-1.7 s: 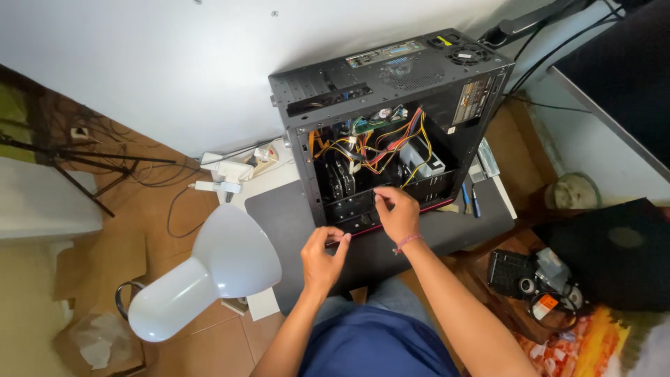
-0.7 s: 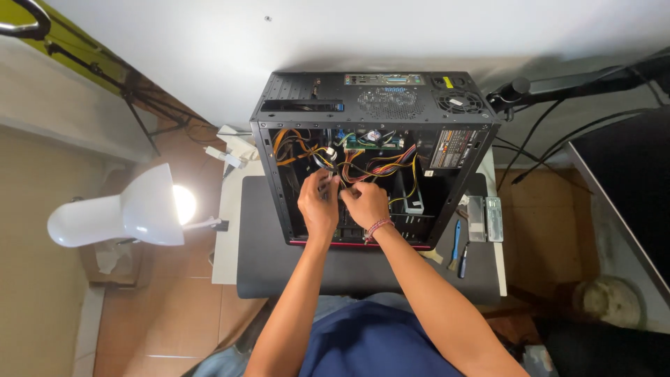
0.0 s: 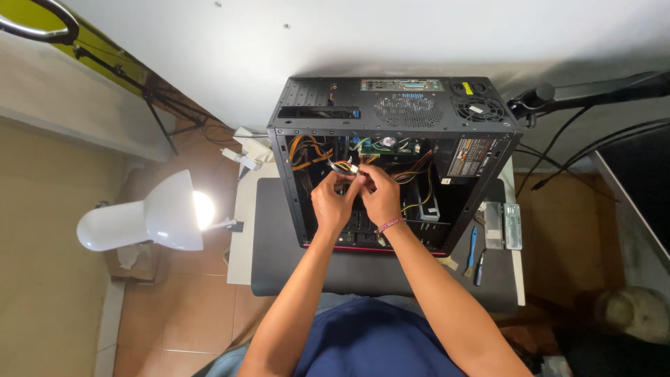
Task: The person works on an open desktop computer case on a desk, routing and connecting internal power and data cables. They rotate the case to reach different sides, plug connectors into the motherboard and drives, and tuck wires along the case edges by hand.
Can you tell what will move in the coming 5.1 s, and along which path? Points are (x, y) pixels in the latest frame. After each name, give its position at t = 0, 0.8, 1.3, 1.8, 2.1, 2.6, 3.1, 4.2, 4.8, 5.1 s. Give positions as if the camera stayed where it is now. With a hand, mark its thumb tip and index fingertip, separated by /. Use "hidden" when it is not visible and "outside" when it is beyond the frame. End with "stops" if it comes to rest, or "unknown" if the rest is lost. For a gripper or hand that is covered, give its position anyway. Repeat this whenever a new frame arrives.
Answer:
open black computer case: (387, 168) (387, 168) (385, 173) (391, 172) (389, 210) (373, 246) (364, 241) (364, 234) stops
yellow and black power cable with small white plug: (426, 197) (426, 197) (426, 197) (426, 197) (426, 197) (426, 197) (426, 197) (383, 238) (381, 223) (382, 215)
multicolored power cable with white Molex plug: (366, 176) (352, 249) stops
drive power adapter cable with white socket: (345, 168) (327, 228) stops
left hand: (361, 177)/(350, 178) (315, 201)/(309, 202) (303, 196)/(280, 166) (301, 188)/(286, 159) (299, 213)/(285, 183) (294, 250)/(275, 225) (293, 244)/(272, 223) (336, 210)/(324, 204) (323, 218)/(318, 212) (315, 230)/(314, 227)
right hand: (359, 180)/(360, 165) (400, 204)/(404, 199) (462, 194)/(491, 164) (476, 187)/(503, 160) (476, 202)/(493, 176) (452, 220)/(467, 194) (433, 208)/(445, 183) (389, 290)/(372, 288) (363, 271)/(356, 263) (384, 221)/(379, 208)

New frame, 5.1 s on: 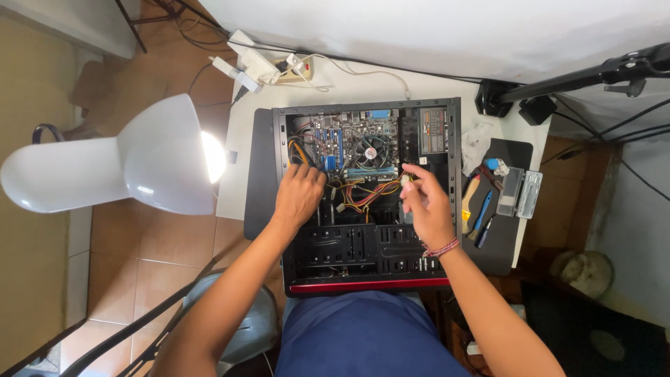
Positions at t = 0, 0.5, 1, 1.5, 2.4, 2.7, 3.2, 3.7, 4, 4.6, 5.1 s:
yellow and black power cable with small white plug: (406, 184) (416, 189) (411, 173) (365, 135) (377, 154) (370, 140) (326, 129) (319, 131) (322, 133) (372, 140) (389, 130)
left hand: (316, 184)/(316, 181) (309, 197)/(316, 178) (315, 197)/(317, 186) (318, 193)/(311, 197) stops
right hand: (404, 189)/(400, 172) (442, 167)/(438, 153) (435, 162)/(436, 155) (372, 164)/(374, 157) (353, 171)/(344, 166) (352, 144)/(350, 138) (360, 154)/(352, 143) (367, 180)/(350, 143) (366, 185)/(349, 146) (339, 152)/(340, 151) (350, 154)/(350, 146)

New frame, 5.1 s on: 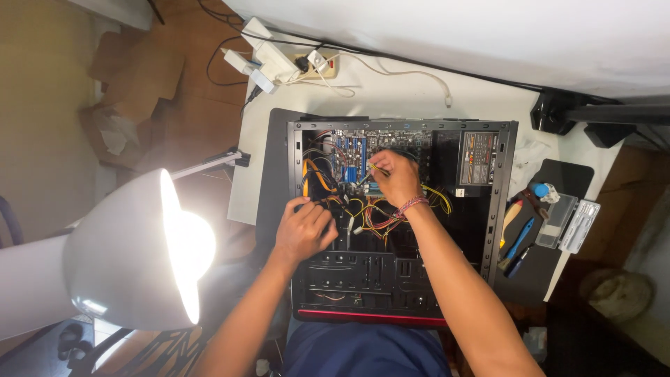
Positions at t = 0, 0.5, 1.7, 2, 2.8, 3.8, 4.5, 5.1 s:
yellow and black power cable with small white plug: (429, 191) (443, 194) (447, 196) (444, 194) (406, 181) (401, 181) (415, 177) (428, 184)
right hand: (372, 170)/(372, 161) (391, 171)/(393, 166) (396, 185)/(398, 175) (389, 181)/(390, 172) (339, 168)/(338, 166) (344, 173)/(338, 170) (346, 169)/(346, 165) (407, 182)/(405, 171)

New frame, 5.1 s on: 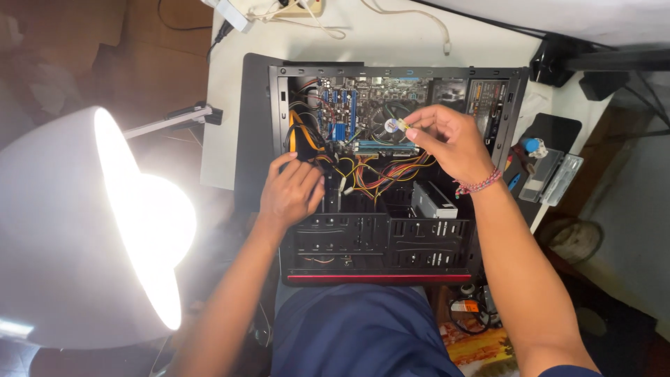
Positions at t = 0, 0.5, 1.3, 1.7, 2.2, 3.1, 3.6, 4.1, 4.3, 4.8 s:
open black computer case: (389, 176) (389, 176) (389, 176) (389, 176) (389, 176) (394, 182) (389, 187) (397, 180) (399, 175) (373, 207)
yellow and black power cable with small white plug: (425, 141) (447, 145) (425, 164) (431, 158) (454, 184) (440, 210) stops
drive power adapter cable with white socket: (332, 160) (332, 160) (325, 183) (327, 171) (351, 173) stops
left hand: (322, 178)/(318, 176) (324, 179)/(321, 171) (322, 187)/(321, 172) (322, 177)/(323, 167) (313, 180)/(312, 154) (317, 77)/(310, 51) (303, 88)/(300, 57) (278, 127)/(260, 97) (265, 163)/(239, 138) (249, 240)/(218, 225)
right hand: (409, 134)/(408, 122) (427, 144)/(424, 135) (357, 190)/(345, 171) (364, 174)/(359, 163) (398, 177)/(397, 155) (467, 258)/(498, 250) (470, 238)/(502, 219) (513, 194)/(538, 165) (529, 168)/(546, 144) (507, 171)/(514, 143)

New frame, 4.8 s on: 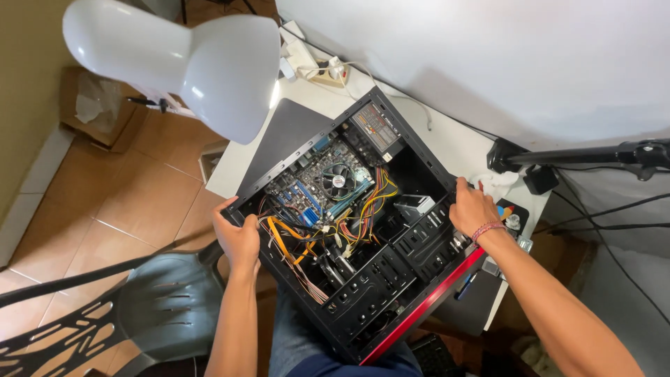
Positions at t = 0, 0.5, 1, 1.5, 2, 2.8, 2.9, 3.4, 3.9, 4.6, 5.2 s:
open black computer case: (356, 223) (358, 214) (376, 208) (380, 195) stops
yellow and black power cable with small white plug: (375, 201) (375, 201) (375, 201) (375, 201) (349, 177) (355, 172) (355, 173) (349, 162) (344, 155) (336, 147) (341, 154)
left hand: (254, 218)/(235, 199) (258, 258)/(233, 248) (292, 277)/(267, 272) (279, 249)/(264, 244) (259, 194)/(248, 184) (284, 180)/(270, 159) (285, 178)/(269, 159) (286, 170)/(269, 151) (277, 173)/(262, 153) (277, 168)/(257, 156) (279, 167)/(260, 155)
right hand: (459, 206)/(464, 187) (438, 164)/(435, 149) (430, 146)/(424, 132) (407, 160)/(399, 144) (335, 246)/(338, 239) (393, 219)/(394, 213) (389, 219)/(389, 215) (363, 213)/(360, 213) (326, 151)/(328, 143) (311, 150)/(316, 148) (311, 155)/(312, 150)

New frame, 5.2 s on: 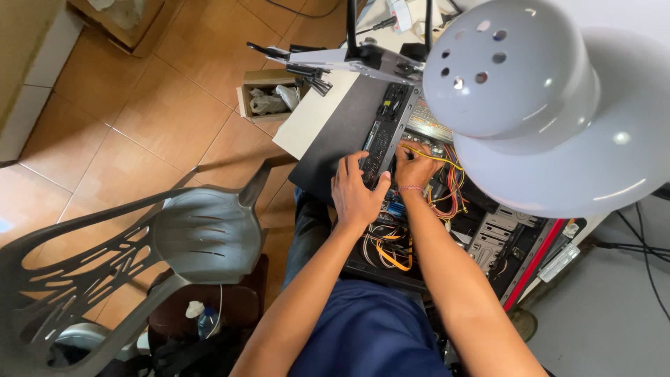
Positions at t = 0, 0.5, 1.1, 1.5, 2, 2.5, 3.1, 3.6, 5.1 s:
yellow and black power cable with small white plug: (435, 158) (420, 152) (426, 174) stops
drive power adapter cable with white socket: (421, 237) (421, 237) (421, 237) (435, 239) (433, 246) (432, 231) (420, 237) (413, 257) (441, 245)
left hand: (388, 175)/(365, 153) (391, 175)/(371, 154) (409, 192)/(405, 177) (441, 244)/(448, 230) (449, 257)/(441, 243) (437, 233)/(441, 225) (430, 243)/(430, 232) (419, 273)/(413, 257) (447, 253)/(451, 240)
right hand: (397, 148)/(401, 143) (398, 149)/(402, 144) (489, 233)/(491, 229) (452, 236)/(471, 223) (469, 239)/(475, 227) (478, 252)/(485, 241) (460, 255)/(464, 239) (453, 249)/(449, 239) (460, 253)/(458, 243)

